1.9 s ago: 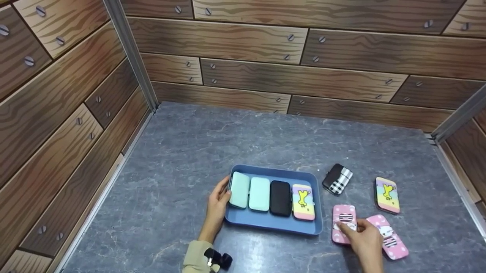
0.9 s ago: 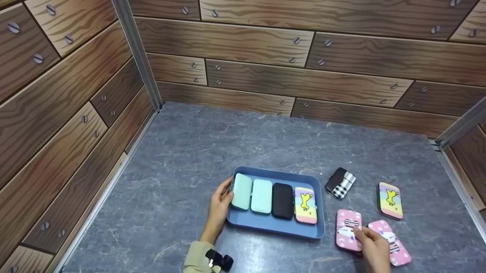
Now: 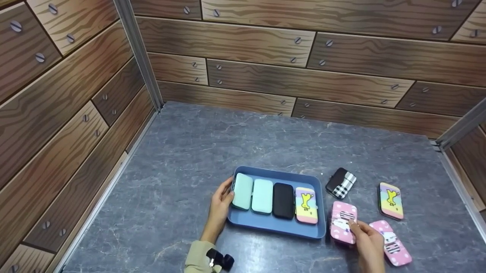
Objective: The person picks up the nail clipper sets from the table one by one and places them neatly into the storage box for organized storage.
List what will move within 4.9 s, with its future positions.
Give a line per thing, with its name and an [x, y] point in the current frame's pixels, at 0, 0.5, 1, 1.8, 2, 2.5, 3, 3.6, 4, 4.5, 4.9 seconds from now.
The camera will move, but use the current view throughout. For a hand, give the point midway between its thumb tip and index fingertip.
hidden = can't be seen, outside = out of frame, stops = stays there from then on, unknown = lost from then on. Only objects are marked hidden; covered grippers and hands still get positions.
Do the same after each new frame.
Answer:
pink cartoon cat nail clipper case: [343, 222] [337, 217] [325, 210] [309, 202] [305, 201] [294, 197] [285, 194] [278, 192] [271, 190] [265, 191] [261, 191]
right hand: [352, 222] [346, 217] [336, 210] [320, 202] [316, 202] [305, 198] [296, 195] [289, 192] [281, 190] [276, 191] [272, 192]

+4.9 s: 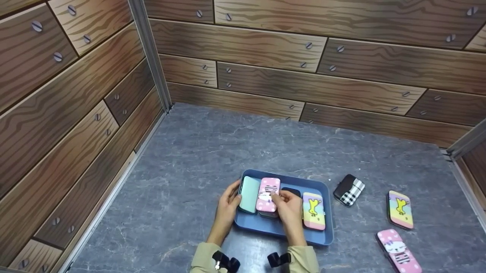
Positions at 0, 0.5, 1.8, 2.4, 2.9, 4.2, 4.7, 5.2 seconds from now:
pink cartoon cat nail clipper case: [268, 195] [264, 195] [258, 185] [248, 189] [248, 193] stops
right hand: [279, 196] [275, 196] [264, 182] [254, 188] [256, 188] [260, 192] [269, 192] [280, 192]

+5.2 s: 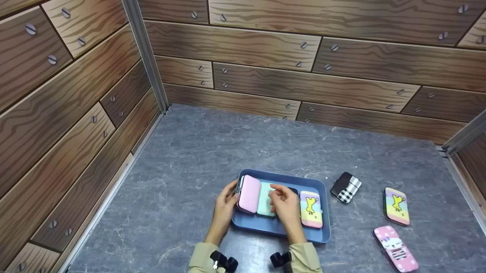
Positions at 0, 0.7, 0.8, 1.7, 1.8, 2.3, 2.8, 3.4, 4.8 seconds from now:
right hand: [277, 191] [307, 191] [312, 191] [328, 192] [331, 191] [344, 195] [354, 197] [357, 195] [352, 192]

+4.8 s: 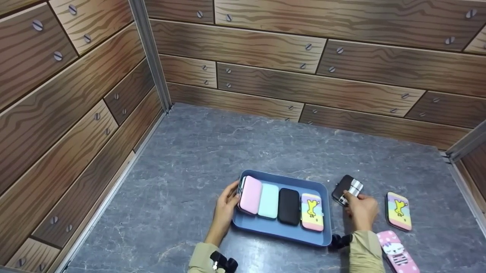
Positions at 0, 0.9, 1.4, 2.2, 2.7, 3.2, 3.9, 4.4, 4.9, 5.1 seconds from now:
black and white plaid nail clipper case: [347, 190] [348, 191] [348, 190] [347, 193] [345, 192] [347, 190] [334, 191] [322, 193] [309, 196] [303, 197]
right hand: [354, 196] [354, 197] [355, 195] [356, 196] [356, 195] [357, 193] [346, 194] [334, 197] [322, 199] [317, 199]

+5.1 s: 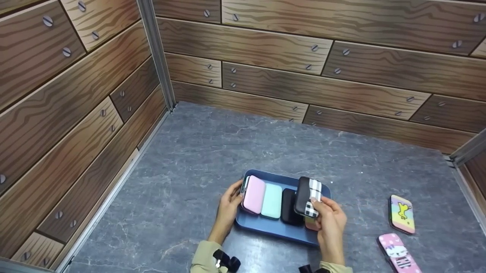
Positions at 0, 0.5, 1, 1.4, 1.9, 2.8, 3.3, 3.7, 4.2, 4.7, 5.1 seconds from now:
black and white plaid nail clipper case: [308, 197] [292, 199] [286, 200] [280, 200] [277, 199] stops
right hand: [320, 200] [304, 201] [298, 202] [293, 201] [289, 200] [287, 201] [287, 201] stops

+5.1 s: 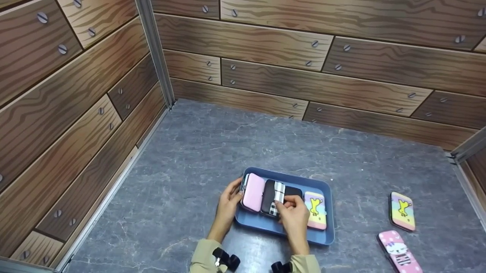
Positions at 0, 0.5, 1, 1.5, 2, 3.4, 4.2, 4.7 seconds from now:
right hand: [286, 203] [286, 203] [286, 201] [287, 202] [287, 201] [317, 204] [343, 212] [353, 217]

